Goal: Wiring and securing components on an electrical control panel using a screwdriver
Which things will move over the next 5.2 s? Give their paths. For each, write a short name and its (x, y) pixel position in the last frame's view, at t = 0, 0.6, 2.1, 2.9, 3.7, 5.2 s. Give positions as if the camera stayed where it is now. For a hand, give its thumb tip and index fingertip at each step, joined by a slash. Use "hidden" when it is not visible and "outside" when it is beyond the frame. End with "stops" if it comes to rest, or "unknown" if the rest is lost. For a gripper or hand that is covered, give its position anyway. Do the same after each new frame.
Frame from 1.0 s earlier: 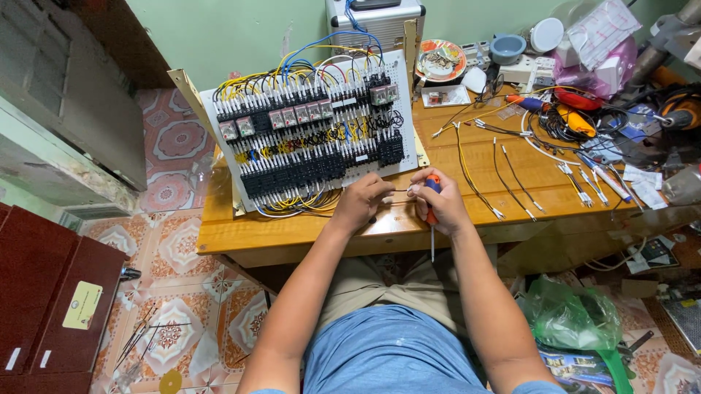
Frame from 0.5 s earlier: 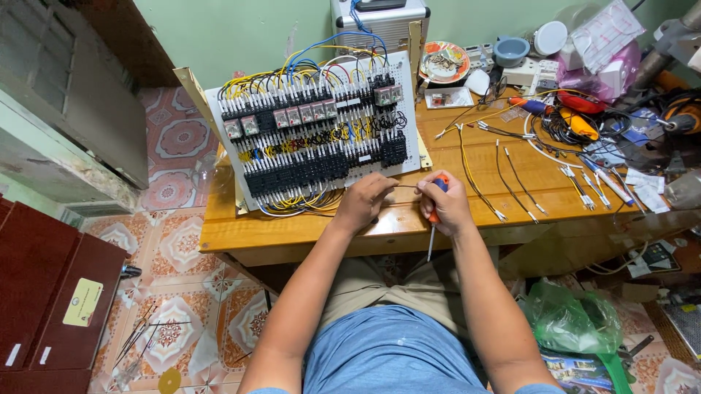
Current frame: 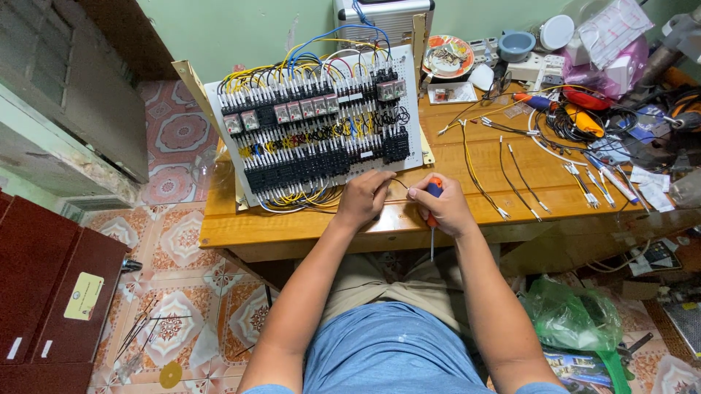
left hand: (388, 183)/(395, 177) (400, 191)/(396, 184) (400, 194)/(400, 193) (401, 192)/(398, 191) stops
right hand: (409, 192)/(414, 190) (412, 186)/(417, 184) (404, 197)/(407, 189) (408, 188)/(409, 189) (410, 185)/(412, 189) (417, 176)/(420, 183)

